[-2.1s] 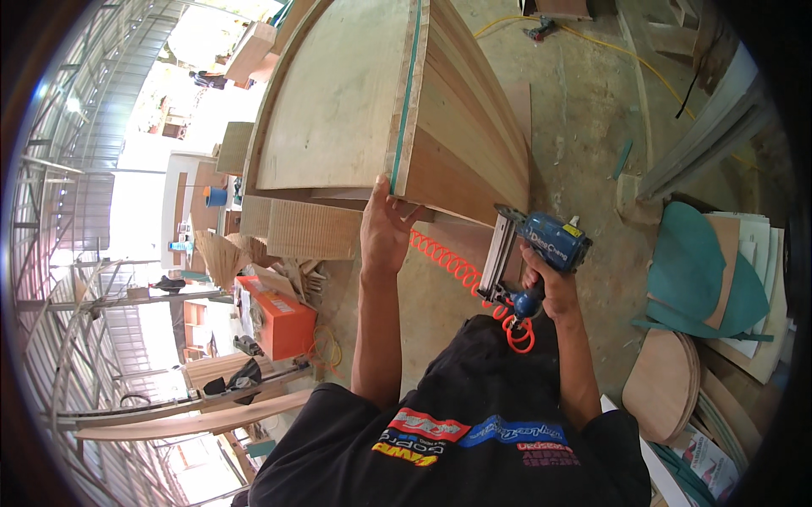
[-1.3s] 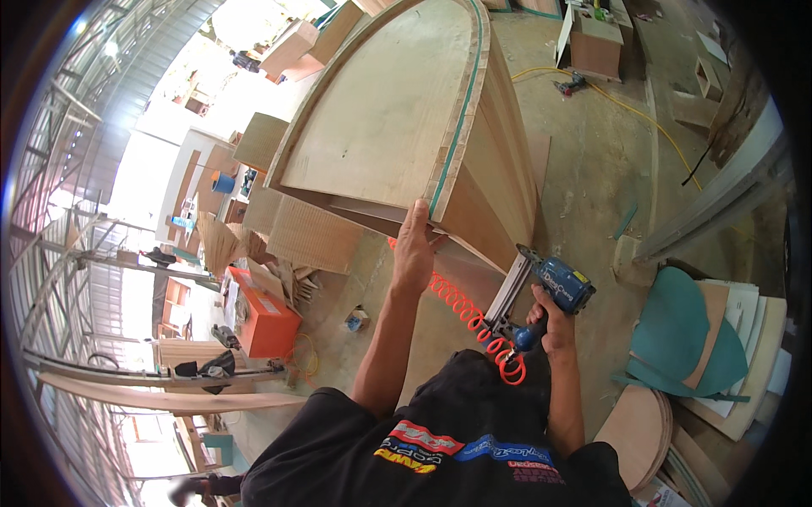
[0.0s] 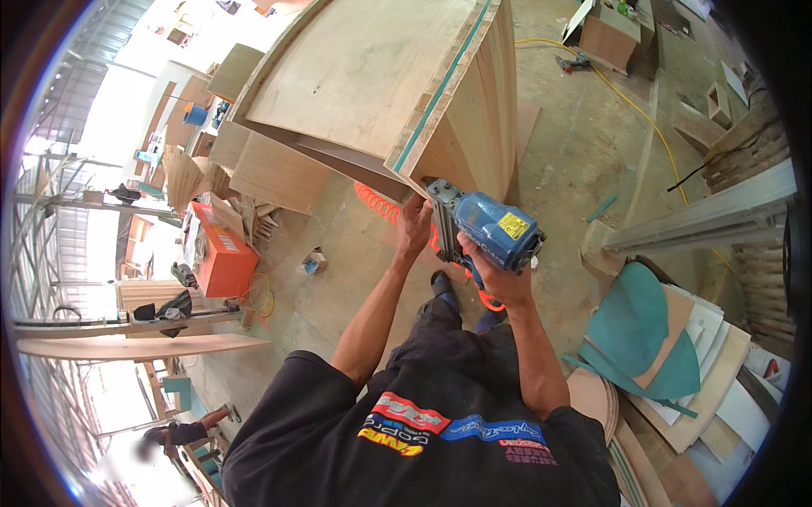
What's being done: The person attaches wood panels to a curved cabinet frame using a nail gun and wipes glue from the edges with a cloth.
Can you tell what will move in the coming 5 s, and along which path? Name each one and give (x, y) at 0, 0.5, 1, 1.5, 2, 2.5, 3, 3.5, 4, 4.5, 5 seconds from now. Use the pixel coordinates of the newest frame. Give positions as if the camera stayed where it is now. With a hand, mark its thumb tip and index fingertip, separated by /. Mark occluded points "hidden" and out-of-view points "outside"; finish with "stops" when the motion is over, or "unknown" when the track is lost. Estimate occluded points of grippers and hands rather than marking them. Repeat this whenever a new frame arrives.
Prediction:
blue pneumatic nail gun: (482, 228) (480, 234) (496, 233) (487, 237) (486, 235) (481, 242) (482, 248) (511, 259) (496, 248) stops
left hand: (431, 197)/(435, 193) (432, 198)/(432, 193) (449, 207)/(441, 201) (452, 207)/(450, 205) (447, 200)/(448, 198) (444, 203)/(446, 194) (446, 202)/(444, 191) (470, 228)/(459, 218) (469, 216)/(462, 213) (460, 226)/(455, 218) (472, 220)/(461, 215)
right hand: (461, 245)/(473, 227) (463, 245)/(472, 230) (479, 236)/(477, 238) (478, 238)/(475, 241) (473, 235)/(473, 243) (475, 238)/(474, 246) (477, 244)/(476, 253) (504, 258)/(507, 260) (493, 245)/(491, 247) (491, 245)/(491, 249) (497, 249)/(493, 253)

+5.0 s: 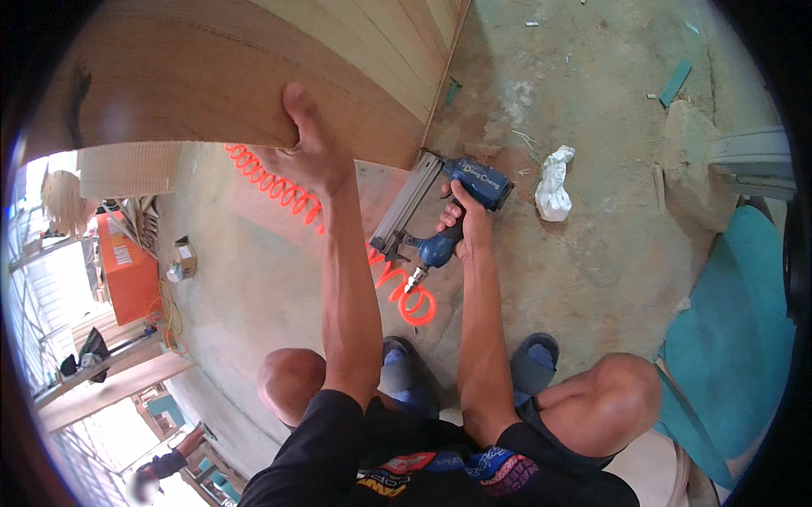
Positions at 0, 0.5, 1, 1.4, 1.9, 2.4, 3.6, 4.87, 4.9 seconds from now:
blue pneumatic nail gun: (457, 190) (452, 183) (450, 180) (453, 175) (448, 190) (448, 195) (436, 189) (319, 114) (296, 110)
left hand: (296, 82)/(272, 88) (293, 87)/(285, 84) (297, 85)/(289, 90) (293, 84)/(287, 88) (308, 80)/(282, 87) (313, 78)/(281, 82) (119, 139)/(173, 93) unknown
right hand: (458, 179)/(449, 189) (451, 170)/(443, 182) (454, 167)/(446, 181) (452, 163)/(446, 179) (448, 177)/(442, 191) (446, 182)/(441, 195) (429, 179)/(425, 192) (269, 136)/(307, 153) (253, 134)/(294, 151)

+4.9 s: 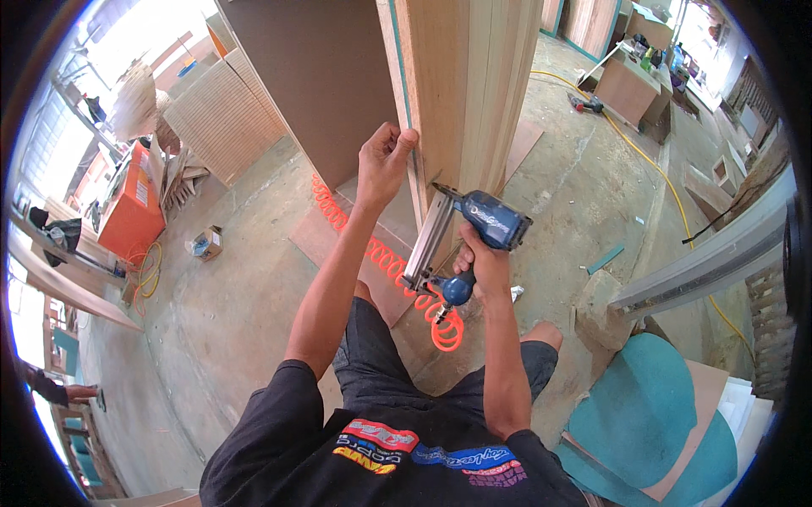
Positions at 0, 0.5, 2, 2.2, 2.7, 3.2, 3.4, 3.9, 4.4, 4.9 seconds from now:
blue pneumatic nail gun: (475, 228) (499, 176) (507, 161) (500, 166) (494, 181) (486, 201) (484, 203) (482, 220) (502, 230) (526, 245)
right hand: (465, 227)/(463, 235) (482, 175)/(482, 182) (478, 162)/(485, 163) (476, 166)/(484, 169) (471, 184)/(481, 176) (470, 196)/(477, 194) (463, 208)/(472, 201) (463, 221)/(468, 218) (498, 228)/(488, 230) (534, 238)/(513, 239)

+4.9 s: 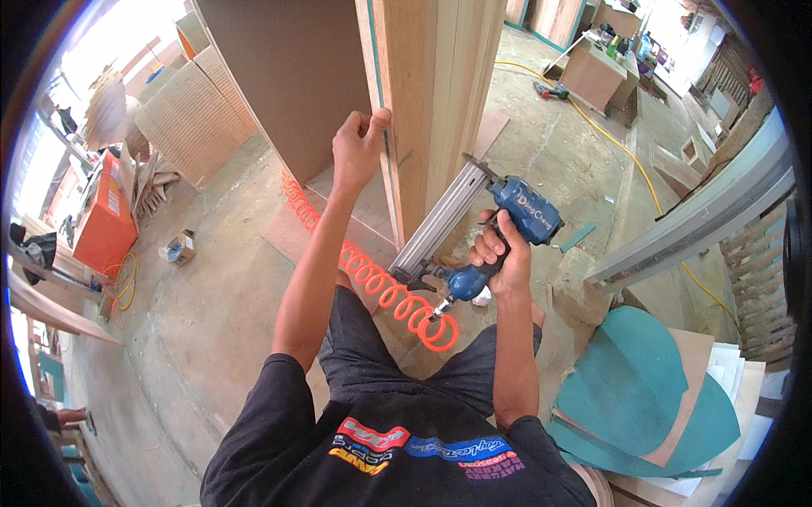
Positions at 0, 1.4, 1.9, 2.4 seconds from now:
blue pneumatic nail gun: (500, 221) (564, 266) (554, 220) (550, 231)
left hand: (386, 110)/(374, 132) (382, 116)/(370, 140) (410, 156)/(381, 140) (460, 285)/(438, 225)
right hand: (507, 213)/(486, 215) (561, 254)/(558, 262) (549, 213)/(536, 211) (556, 223)/(538, 219)

